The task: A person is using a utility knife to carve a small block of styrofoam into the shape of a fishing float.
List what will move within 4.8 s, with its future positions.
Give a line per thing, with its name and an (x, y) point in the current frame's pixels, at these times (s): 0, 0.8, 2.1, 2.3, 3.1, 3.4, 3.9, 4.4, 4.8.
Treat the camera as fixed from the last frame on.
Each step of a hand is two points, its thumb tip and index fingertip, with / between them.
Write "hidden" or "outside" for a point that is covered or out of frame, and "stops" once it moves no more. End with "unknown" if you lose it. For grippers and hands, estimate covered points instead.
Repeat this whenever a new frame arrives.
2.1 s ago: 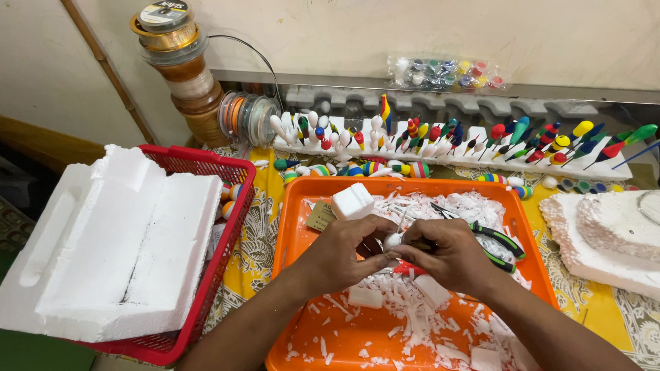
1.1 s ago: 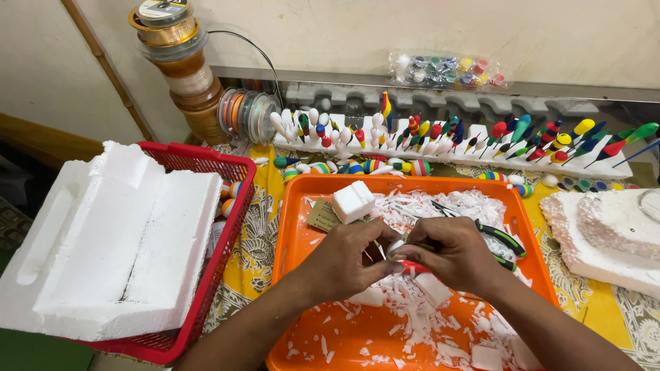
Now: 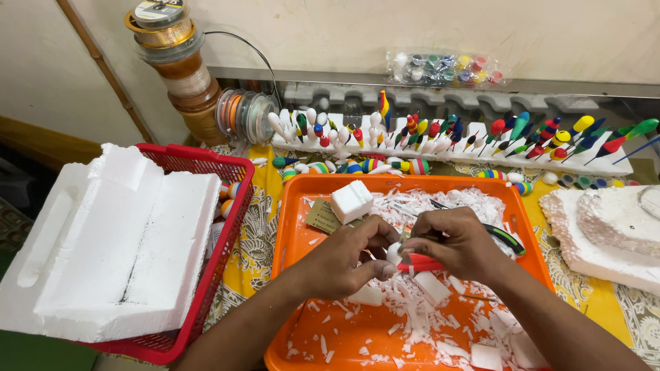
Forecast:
small folded piece of sandpaper: (405, 248) hidden (403, 240) (409, 238) (392, 252) (405, 244) (405, 242) (410, 239) (404, 242)
right hand: (401, 242)/(415, 242) (395, 249)/(406, 250) (395, 249)/(411, 254) (414, 233)/(428, 241) (393, 249)/(411, 252) (401, 244)/(417, 251) (405, 242)/(421, 250) (414, 237)/(431, 244) (402, 240)/(420, 247)

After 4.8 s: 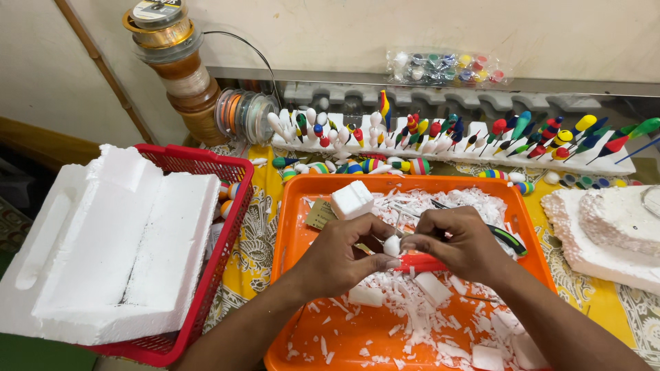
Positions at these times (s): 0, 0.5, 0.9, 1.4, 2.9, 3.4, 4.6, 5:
white styrofoam float on a thin stick: (392, 246) (394, 247) (395, 247) (395, 253) (395, 257) (398, 263) (390, 250) (391, 248)
left hand: (394, 261)/(392, 240) (396, 263)/(395, 241) (395, 263)/(395, 239) (395, 266)/(393, 242) (398, 272)/(396, 250) (393, 276)/(395, 257) (400, 261)/(393, 247) (397, 260)/(397, 239)
right hand: (402, 241)/(420, 248) (409, 230)/(424, 240) (402, 242)/(419, 247) (407, 240)/(422, 248) (403, 256)/(414, 254) (410, 242)/(424, 243) (392, 260)/(400, 252) (406, 251)/(422, 244)

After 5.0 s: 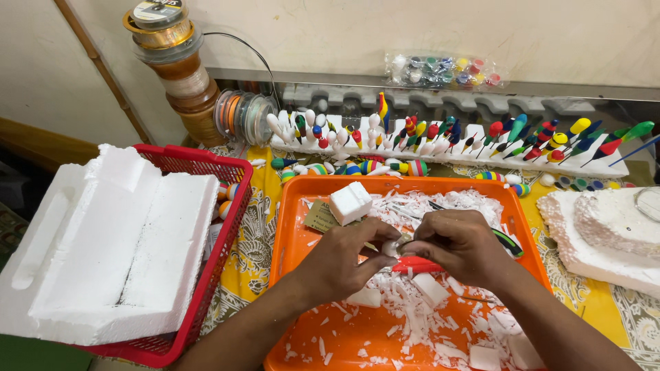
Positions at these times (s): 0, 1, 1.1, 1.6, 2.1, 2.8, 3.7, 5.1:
white styrofoam float on a thin stick: (390, 248) (393, 251) (393, 254) (393, 253) (384, 237) (370, 214) (382, 225) (391, 240)
small folded piece of sandpaper: (402, 242) (404, 246) (398, 261) (401, 252) (421, 207) (420, 209) (400, 244) (401, 235)
left hand: (395, 261)/(396, 240) (394, 263)/(389, 246) (395, 266)/(390, 250) (395, 269)/(390, 240) (387, 253)/(386, 228) (374, 221)/(380, 210) (381, 235)/(375, 219) (390, 252)/(396, 227)
right hand: (405, 252)/(421, 245) (406, 254)/(423, 253) (397, 260)/(408, 259) (399, 254)/(408, 254) (427, 208)/(437, 216) (427, 206)/(424, 210) (404, 245)/(402, 246) (403, 233)/(407, 237)

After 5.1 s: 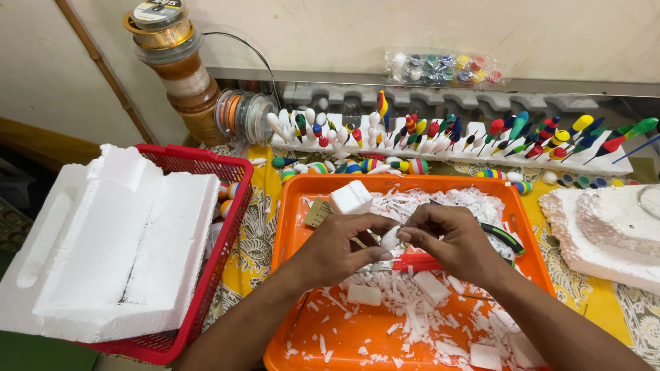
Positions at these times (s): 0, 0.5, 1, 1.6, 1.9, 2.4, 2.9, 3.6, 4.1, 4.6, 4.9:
small folded piece of sandpaper: (400, 233) (396, 236) (414, 210) (400, 228) (393, 237) hidden hidden (397, 234) stops
left hand: (390, 250)/(395, 226) (391, 253)/(393, 228) (380, 240)/(388, 216) (388, 248)/(389, 224) (388, 250)/(390, 225) (389, 259)/(392, 226) (389, 254)/(391, 228) (387, 256)/(395, 230) (388, 253)/(389, 226) (388, 259)/(386, 228) (385, 259)/(393, 232)
right hand: (403, 232)/(407, 236) (401, 235)/(403, 241) (417, 208)/(416, 209) (389, 248)/(393, 249) (392, 242)/(399, 245) (391, 249)/(398, 251) (395, 244)/(402, 247) (400, 234)/(405, 240) (401, 238)/(409, 244) (389, 256)/(398, 257) (405, 234)/(412, 241)

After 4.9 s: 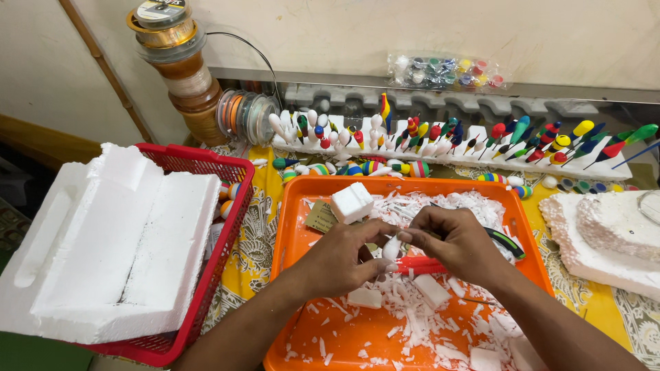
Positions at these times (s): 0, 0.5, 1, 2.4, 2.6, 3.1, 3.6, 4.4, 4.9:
small folded piece of sandpaper: (400, 236) (397, 240) (393, 245) (393, 256) (403, 245) hidden hidden (395, 255) (403, 243)
right hand: (406, 237)/(413, 244) (391, 256)/(404, 260) (397, 244)/(409, 253) (394, 250)/(411, 255) (403, 249)/(416, 254) (395, 253)/(412, 258) (392, 261)/(408, 263) (396, 251)/(410, 255) (406, 240)/(419, 245)

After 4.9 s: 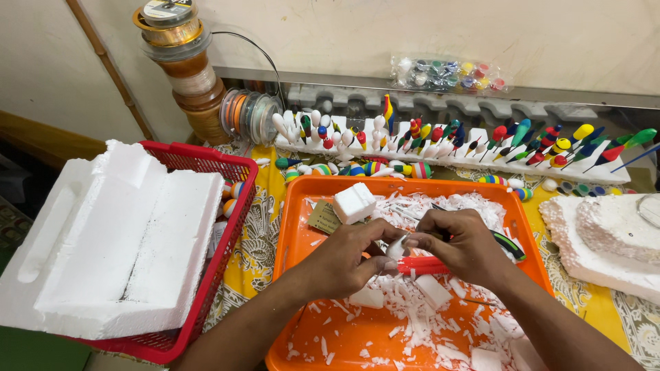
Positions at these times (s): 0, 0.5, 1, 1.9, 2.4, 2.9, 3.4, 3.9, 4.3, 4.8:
white styrofoam float on a thin stick: (396, 248) (399, 245) (398, 253) (373, 211) (380, 215) (392, 239) (388, 223) (393, 233) (395, 243) (392, 244)
small folded piece of sandpaper: (406, 242) (404, 256) (410, 244) (425, 219) (408, 254) (413, 240) (418, 226) (410, 236) (404, 244) (397, 245)
left hand: (394, 257)/(400, 240) (392, 256)/(402, 235) (393, 262)/(410, 229) (375, 215)/(380, 203) (377, 220)/(378, 206) (388, 240)/(392, 229) (379, 231)/(390, 219) (391, 248)/(398, 225) (394, 256)/(395, 231) (397, 264)/(392, 235)
right hand: (409, 240)/(422, 245) (403, 252)/(416, 255) (410, 238)/(417, 246) (427, 216)/(428, 222) (405, 248)/(411, 255) (406, 246)/(408, 249) (425, 219)/(424, 222) (398, 246)/(400, 242) stops

